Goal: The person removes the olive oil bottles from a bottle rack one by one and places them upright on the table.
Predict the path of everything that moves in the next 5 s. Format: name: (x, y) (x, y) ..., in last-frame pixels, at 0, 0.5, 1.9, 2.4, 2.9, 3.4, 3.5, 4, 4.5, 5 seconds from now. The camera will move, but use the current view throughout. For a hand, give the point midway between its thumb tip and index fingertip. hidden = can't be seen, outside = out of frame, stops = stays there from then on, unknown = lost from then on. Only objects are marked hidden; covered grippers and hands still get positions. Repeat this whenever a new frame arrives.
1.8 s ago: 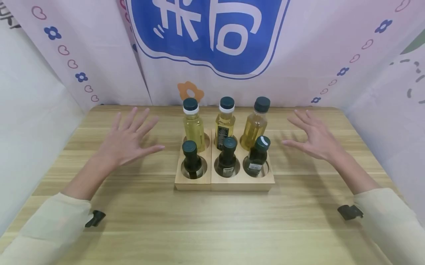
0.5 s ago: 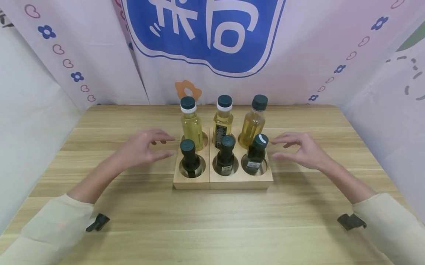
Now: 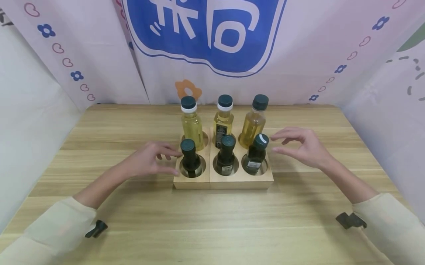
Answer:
small green oil bottle with white-marked cap: (256, 154) (256, 154) (256, 154) (256, 153) (258, 154) (261, 151) (261, 150) (264, 146) (272, 137) (281, 130)
right hand: (267, 145) (267, 140) (260, 140) (256, 142) (256, 142) (262, 137) (263, 136) (266, 129) (276, 118) (287, 109)

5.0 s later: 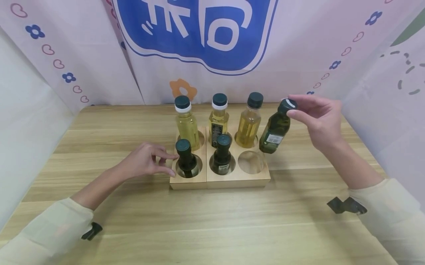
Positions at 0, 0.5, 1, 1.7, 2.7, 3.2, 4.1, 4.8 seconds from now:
small green oil bottle with white-marked cap: (277, 127) (285, 121) (286, 118) (283, 115) (277, 110) (280, 108) stops
right hand: (282, 106) (290, 98) (290, 95) (286, 94) (278, 92) (282, 89) (283, 90) (280, 81)

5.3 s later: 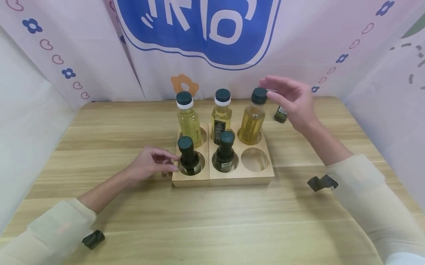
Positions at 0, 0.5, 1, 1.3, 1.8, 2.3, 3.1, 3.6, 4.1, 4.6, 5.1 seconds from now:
tall clear bottle of golden oil with dark cap: (253, 117) (253, 117) (253, 117) (253, 117) (256, 115) (260, 111) (267, 101) (272, 93) (273, 89) (269, 91) (267, 93)
right hand: (260, 87) (252, 96) (252, 97) (252, 96) (255, 93) (261, 85) (273, 69) (279, 61) (279, 58) (274, 63) (269, 66)

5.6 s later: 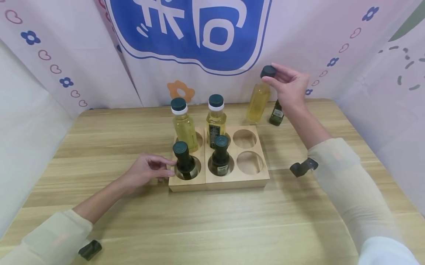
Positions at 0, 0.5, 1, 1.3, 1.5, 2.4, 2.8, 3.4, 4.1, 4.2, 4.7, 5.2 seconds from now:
right hand: (260, 71) (260, 72) (258, 73) (257, 75) (257, 75) (259, 75) (266, 73) (258, 83) (243, 103) (239, 108) (226, 126) (216, 139)

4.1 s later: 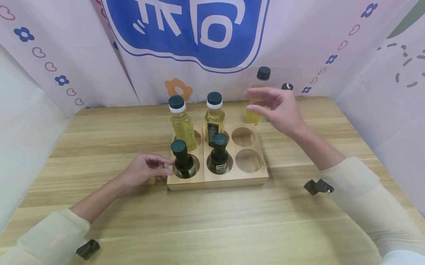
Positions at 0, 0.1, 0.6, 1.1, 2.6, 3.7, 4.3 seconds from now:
small dark round oil bottle with white label: (219, 154) (219, 154) (219, 154) (219, 154) (219, 154) (223, 149) (227, 139)
right hand: (242, 101) (238, 106) (225, 124) (215, 138) (213, 141) (220, 130) (225, 119)

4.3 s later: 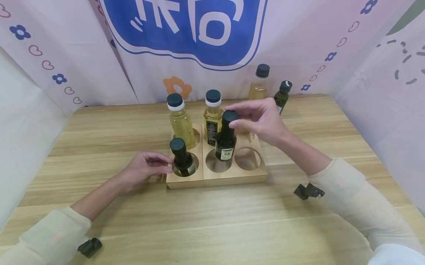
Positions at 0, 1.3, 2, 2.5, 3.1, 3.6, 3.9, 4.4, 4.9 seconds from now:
small dark round oil bottle with white label: (226, 138) (237, 120) (240, 112) (240, 107) (237, 103) (235, 101) (233, 100) stops
right hand: (224, 117) (235, 97) (240, 89) (238, 84) (234, 80) (231, 78) (229, 78) (228, 76) (226, 80)

